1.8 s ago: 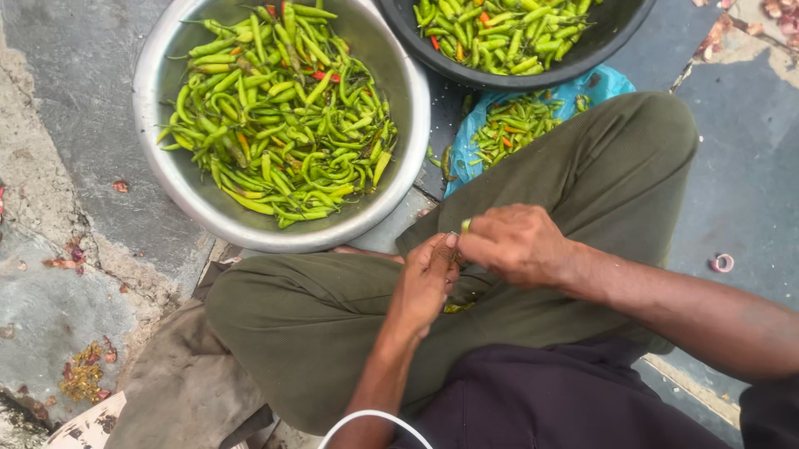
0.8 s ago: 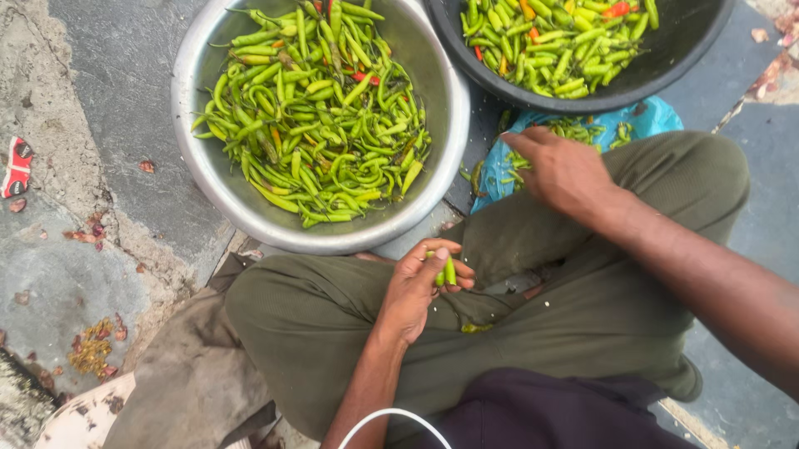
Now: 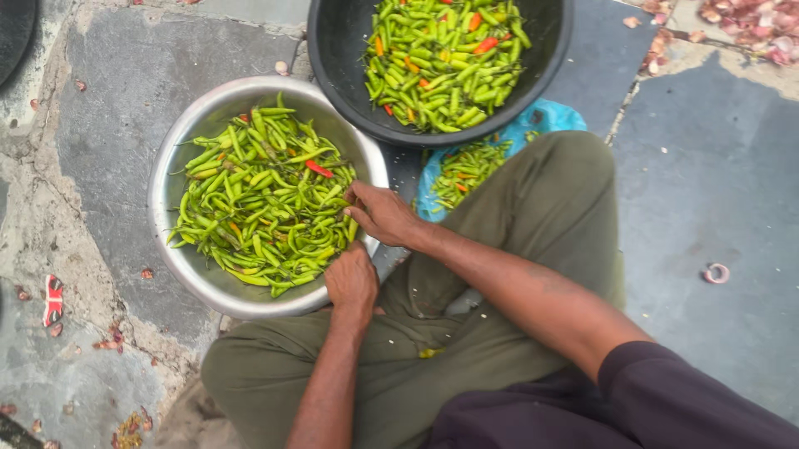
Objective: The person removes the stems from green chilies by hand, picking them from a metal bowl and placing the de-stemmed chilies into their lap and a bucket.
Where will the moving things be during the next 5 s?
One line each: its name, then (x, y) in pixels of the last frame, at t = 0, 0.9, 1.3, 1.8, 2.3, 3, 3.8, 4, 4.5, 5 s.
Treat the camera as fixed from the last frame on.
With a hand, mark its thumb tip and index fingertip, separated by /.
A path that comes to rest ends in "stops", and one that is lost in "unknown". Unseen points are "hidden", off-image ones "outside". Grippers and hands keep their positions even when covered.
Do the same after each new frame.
bunch of green chilies: (341, 256) (347, 247) (344, 251) (311, 218) (292, 223) (330, 244) (328, 243) (326, 239) (379, 234) (415, 212)
blue plastic bag with chili scraps: (487, 162) (487, 162) (487, 162) (487, 162) (487, 162) (487, 162) (487, 162) (487, 162) (487, 162) (476, 146)
green chili: hidden hidden hidden hidden (352, 171) (346, 243) hidden hidden hidden hidden
left hand: (363, 256)/(360, 256) (342, 221)/(358, 229) (357, 247)/(360, 266) (329, 212)/(335, 216) (299, 203)/(308, 208) (340, 227)/(351, 238) (341, 229)/(351, 228) (336, 227)/(343, 227) (395, 228)/(388, 219) (419, 204)/(412, 204)
right hand: (348, 210)/(352, 196) (366, 223)/(360, 211) (375, 196)/(374, 185) (338, 160)/(335, 148) (346, 176)/(347, 176) (359, 231)/(356, 225) (353, 190)/(359, 191) (343, 190)/(349, 190) (430, 184)/(421, 172) (436, 183)/(429, 160)

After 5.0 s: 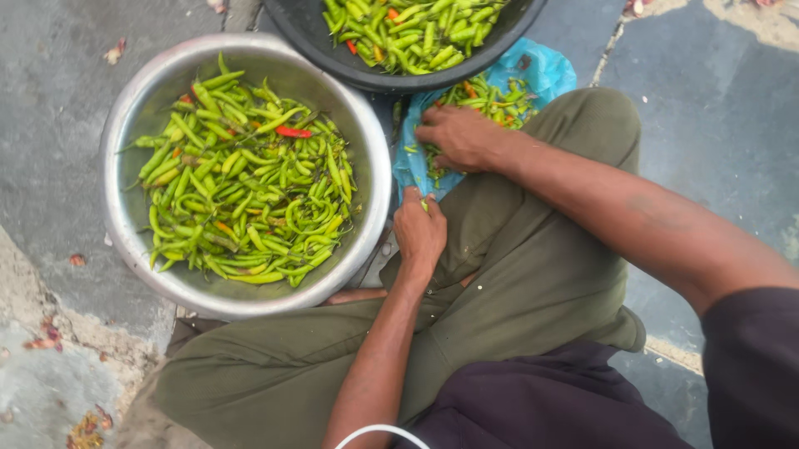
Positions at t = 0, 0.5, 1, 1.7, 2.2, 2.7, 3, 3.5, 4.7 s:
bunch of green chilies: (424, 205) (407, 189) (355, 265) (303, 301) (369, 314) (358, 309) (344, 300) (343, 321) (381, 301)
green chili: hidden hidden hidden (323, 222) (380, 290) hidden hidden hidden hidden
green chili: hidden hidden hidden hidden hidden hidden hidden (368, 311) (395, 275)
left hand: (427, 195)/(418, 196) (422, 173)/(417, 179) (369, 251)/(371, 245) (289, 272)/(303, 269) (390, 292)/(392, 303) (354, 283)/(367, 277) (347, 273)/(350, 271) (349, 301)/(364, 300) (393, 285)/(404, 295)
right hand: (438, 164)/(421, 137) (441, 163)/(426, 143) (415, 154)/(408, 141) (331, 223)/(326, 214) (396, 295)/(387, 275) (338, 190)/(348, 181) (347, 194)/(355, 186) (383, 307)/(372, 307) (405, 267)/(411, 260)

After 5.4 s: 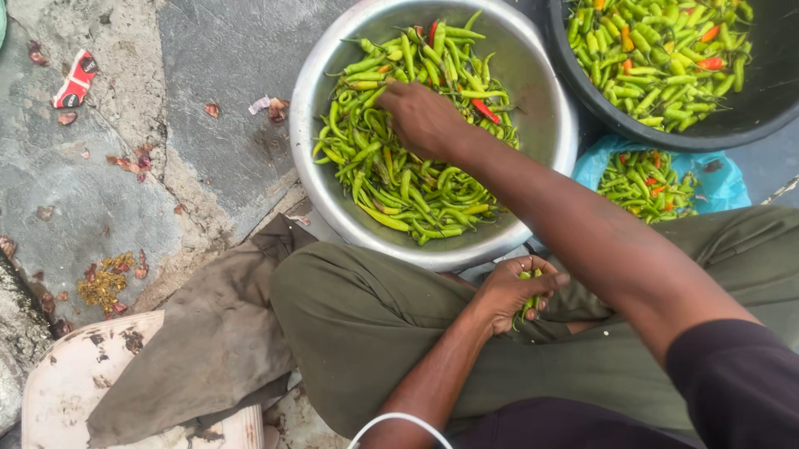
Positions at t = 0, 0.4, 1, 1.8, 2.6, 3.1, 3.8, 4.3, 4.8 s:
bunch of green chilies: (529, 292) (529, 286) (489, 279) (570, 328) (571, 339) (545, 327) (561, 317) (576, 320) (542, 311)
green chili: hidden hidden (559, 210) (593, 326) hidden hidden hidden hidden hidden
left hand: (565, 280)/(556, 279) (561, 282)/(556, 275) (514, 257)/(509, 253) (596, 307)/(590, 308) (610, 340)/(601, 341) (564, 300)/(566, 297) (580, 292)/(579, 303) (612, 313)/(601, 314) (572, 297)/(569, 291)
right hand: (397, 124)/(379, 102) (443, 166)/(452, 157) (554, 219)/(547, 205) (603, 336)/(633, 346) (622, 324)/(614, 305) (527, 189)/(533, 171) (610, 285)/(605, 271) (677, 222)/(671, 202) (527, 119)/(532, 115)

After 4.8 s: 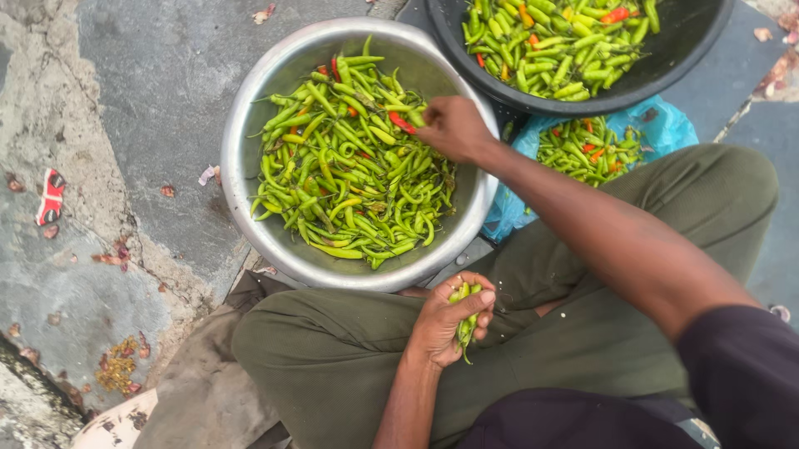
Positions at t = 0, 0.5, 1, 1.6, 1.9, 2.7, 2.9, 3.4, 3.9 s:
bunch of green chilies: (466, 313) (480, 320) (453, 313) (458, 304) (456, 302) (458, 313) (452, 304) (484, 330) (474, 307)
long curved green chili: hidden hidden hidden (365, 189) (418, 173) (469, 262) (484, 288) hidden hidden
left hand: (489, 293)/(489, 288) (495, 304)/(498, 305) (473, 297)/(479, 282) (482, 287)/(479, 285) (478, 281)/(474, 277) (477, 286)/(478, 295) (462, 271)/(465, 279) (508, 330)/(504, 327) (494, 296)/(501, 289)
right hand: (424, 132)/(430, 127) (523, 297)/(510, 290) (517, 196)/(507, 165) (388, 188)/(381, 178) (417, 186)/(410, 168) (494, 268)/(502, 262) (505, 281)/(486, 273) (539, 251)/(537, 246) (391, 220)/(391, 205)

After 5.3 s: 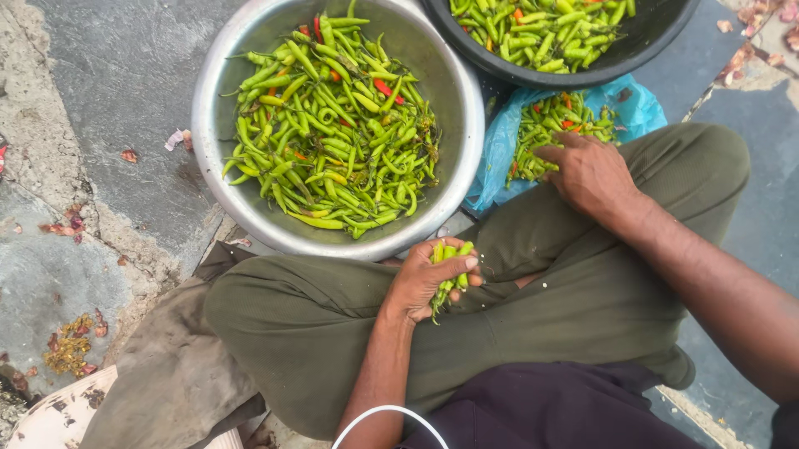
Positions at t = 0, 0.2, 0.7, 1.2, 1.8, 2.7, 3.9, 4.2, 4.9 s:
bunch of green chilies: (449, 272) (446, 266) (405, 249) (424, 258) (410, 252) (414, 252) (435, 257) (444, 262) (381, 228)
green chili: hidden hidden (396, 106) (546, 329) (474, 226) (466, 263) hidden hidden hidden
left hand: (471, 261)/(471, 255) (468, 254)/(469, 251) (412, 218)/(410, 215) (440, 226)/(439, 224) (423, 222)/(423, 219) (435, 235)/(435, 234) (456, 251)/(457, 246) (473, 267)/(469, 256) (397, 215)/(400, 204)
right hand: (544, 176)/(536, 147) (451, 168)/(455, 149) (387, 122)/(398, 104) (497, 273)/(461, 259) (496, 245)/(499, 230) (487, 271)/(465, 262) (469, 240)/(459, 234) (484, 264)/(480, 246) (324, 123)/(341, 112)

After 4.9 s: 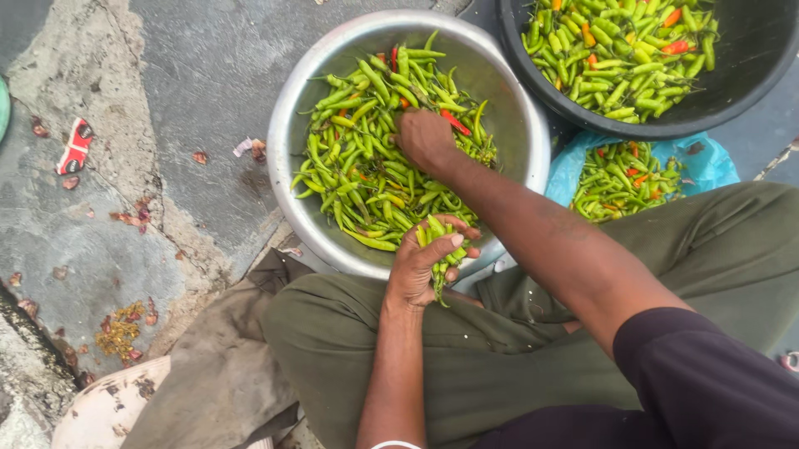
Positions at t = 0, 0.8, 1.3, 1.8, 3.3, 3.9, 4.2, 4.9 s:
bunch of green chilies: (441, 251) (498, 293) (475, 268) (513, 310) (503, 317) (504, 295) (519, 298) (480, 279)
green chili: hidden (546, 273) (543, 290) hidden hidden hidden hidden hidden
left hand: (459, 240)/(461, 229) (521, 300)/(523, 294) (498, 267)/(506, 258) (539, 331)/(547, 318) (525, 331)/(533, 315) (529, 292)/(534, 279) (548, 305)/(551, 291) (500, 282)/(502, 273)
right hand: (389, 142)/(406, 133) (545, 288)/(542, 278) (564, 288)/(531, 269) (566, 310)/(554, 282) (556, 316)/(542, 306) (595, 304)/(568, 297) (564, 297)/(574, 287) (547, 206)/(552, 178)

